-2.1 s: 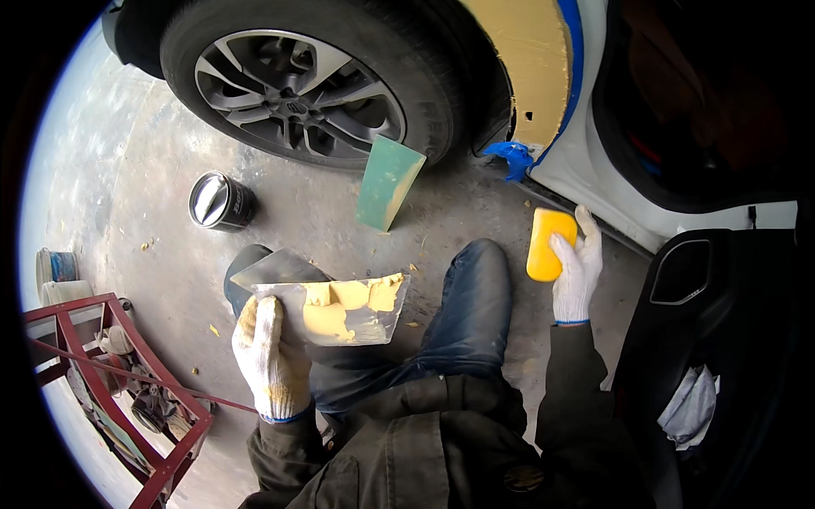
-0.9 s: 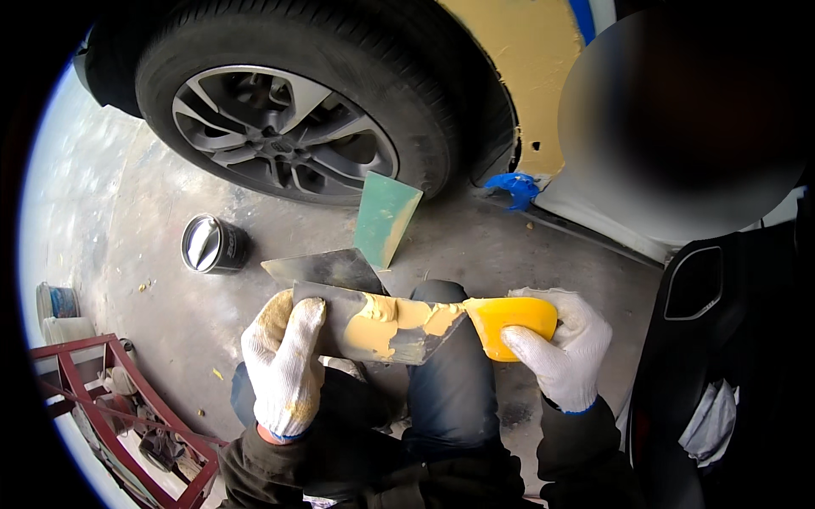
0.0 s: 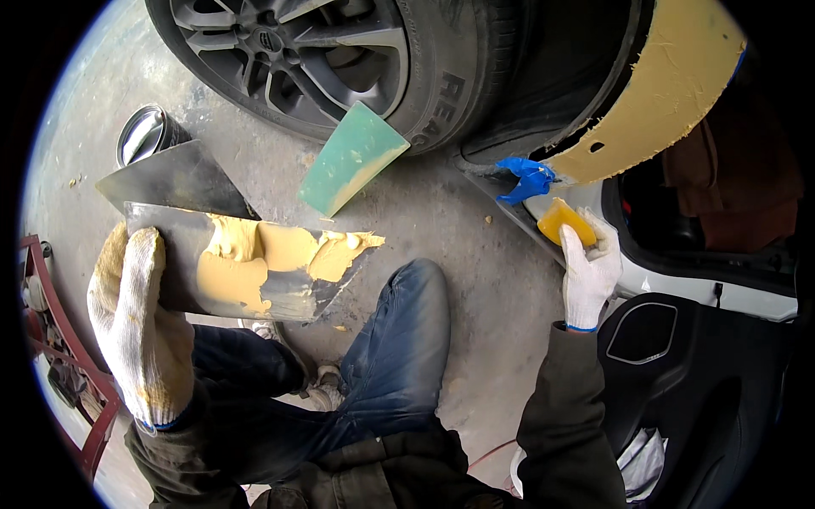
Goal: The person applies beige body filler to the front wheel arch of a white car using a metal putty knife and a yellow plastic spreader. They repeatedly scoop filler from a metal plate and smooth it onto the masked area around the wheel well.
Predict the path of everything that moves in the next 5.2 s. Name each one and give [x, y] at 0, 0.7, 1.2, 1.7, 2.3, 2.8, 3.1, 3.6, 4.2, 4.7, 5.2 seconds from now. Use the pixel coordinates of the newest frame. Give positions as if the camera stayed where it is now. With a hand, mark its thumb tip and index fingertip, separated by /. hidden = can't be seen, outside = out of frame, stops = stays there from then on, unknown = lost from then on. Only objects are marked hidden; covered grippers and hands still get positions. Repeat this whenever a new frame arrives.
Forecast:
metal putty knives with beige filler: [232, 248] [228, 248] [225, 249] [225, 249] [223, 250] [225, 248] [228, 247] [228, 246] [269, 256] stops
yellow plastic spreader: [565, 225] [567, 228] [572, 229] [559, 232] [565, 231] [563, 233] [569, 225] [569, 235] [463, 325] [520, 280] [559, 230]
left hand: [131, 260]/[135, 225] [114, 254]/[127, 224] [117, 257]/[126, 223] [116, 271]/[121, 231] [126, 281]/[122, 239] [115, 262]/[124, 226] [125, 264]/[124, 225] [120, 246]/[136, 214] [203, 244]/[214, 217] [188, 246]/[208, 230] [175, 245]/[192, 223]
right hand: [566, 231]/[585, 212] [564, 232]/[580, 220] [569, 233]/[587, 219] [561, 231]/[577, 218] [566, 229]/[581, 216] [563, 233]/[582, 220] [564, 227]/[580, 214] [565, 238]/[586, 226] [459, 323]/[479, 282] [522, 280]/[540, 261] [559, 230]/[575, 223]

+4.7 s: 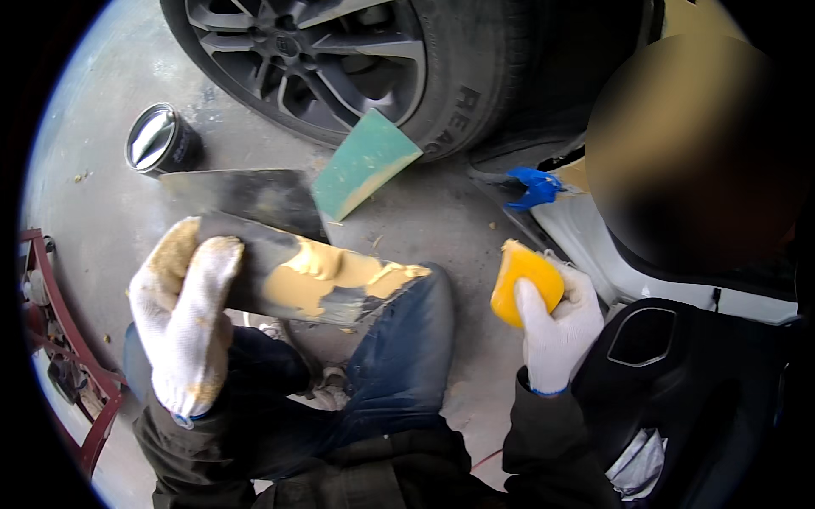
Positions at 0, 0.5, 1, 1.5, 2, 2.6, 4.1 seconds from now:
metal putty knives with beige filler: [293, 258] [286, 260] [282, 258] [280, 258] [279, 257] [279, 254] [259, 246]
yellow plastic spreader: [526, 282] [562, 236] [556, 239] [565, 229] [558, 236] [572, 233] [538, 278]
left hand: [213, 243]/[230, 229] [199, 242]/[212, 222] [192, 238]/[207, 221] [188, 239]/[205, 221] [186, 236]/[199, 217] [189, 234]/[201, 211] [187, 221]/[207, 230]
right hand: [528, 283]/[545, 265] [562, 236]/[578, 229] [556, 235]/[571, 228] [559, 229]/[574, 224] [552, 234]/[565, 227] [564, 231]/[579, 227] [547, 273]/[548, 271]

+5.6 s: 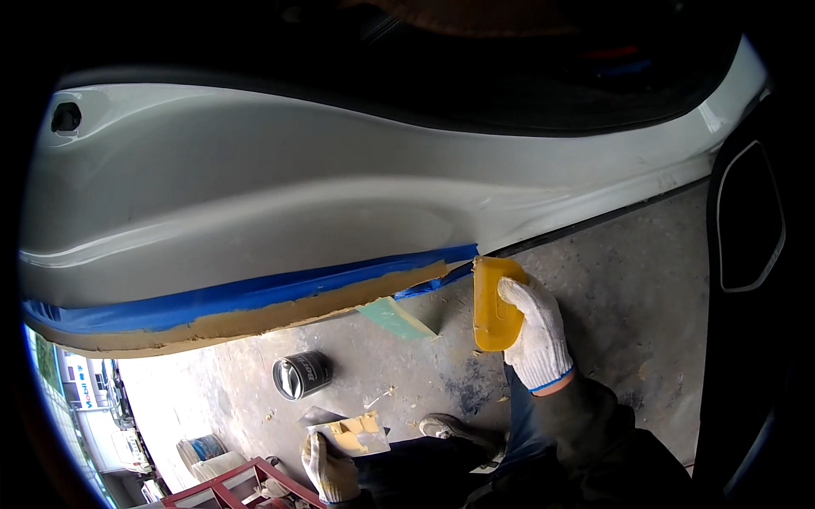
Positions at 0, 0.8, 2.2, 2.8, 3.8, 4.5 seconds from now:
metal putty knives with beige filler: [348, 434] [349, 431] [313, 476] [348, 454] outside [315, 492]
yellow plastic spreader: [499, 303] [467, 371] [375, 410] [488, 440] outside outside
left hand: [326, 443]/[321, 433] [309, 433]/[328, 427] [332, 476]/[309, 463] [316, 452]/[327, 444] outside [293, 495]/[296, 488]
right hand: [509, 284]/[500, 273] [462, 365]/[467, 347] [360, 426]/[362, 379] [495, 442]/[501, 419] outside outside

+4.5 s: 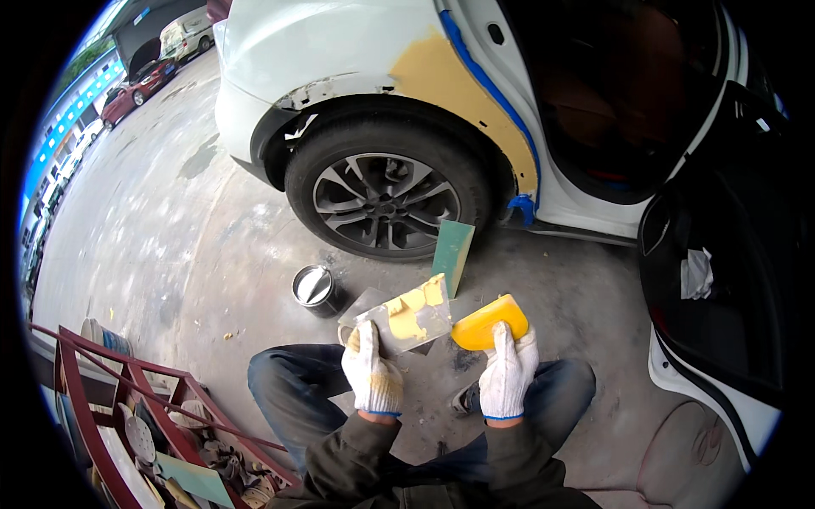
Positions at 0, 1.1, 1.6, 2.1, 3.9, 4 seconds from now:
metal putty knives with beige filler: [404, 316] [400, 317] [401, 317] [402, 319] [437, 340] [442, 341]
yellow plastic spreader: [489, 323] [463, 327] [461, 334] [452, 338] [485, 380] [487, 381]
left hand: [364, 325]/[371, 318] [366, 323]/[374, 315] [370, 324]/[373, 318] [373, 328]/[375, 322] [400, 329]/[407, 323] [402, 330]/[409, 324]
right hand: [502, 327]/[505, 320] [470, 328]/[479, 325] [466, 336]/[478, 331] [456, 341]/[468, 338] [467, 353]/[459, 368] [468, 353]/[459, 369]

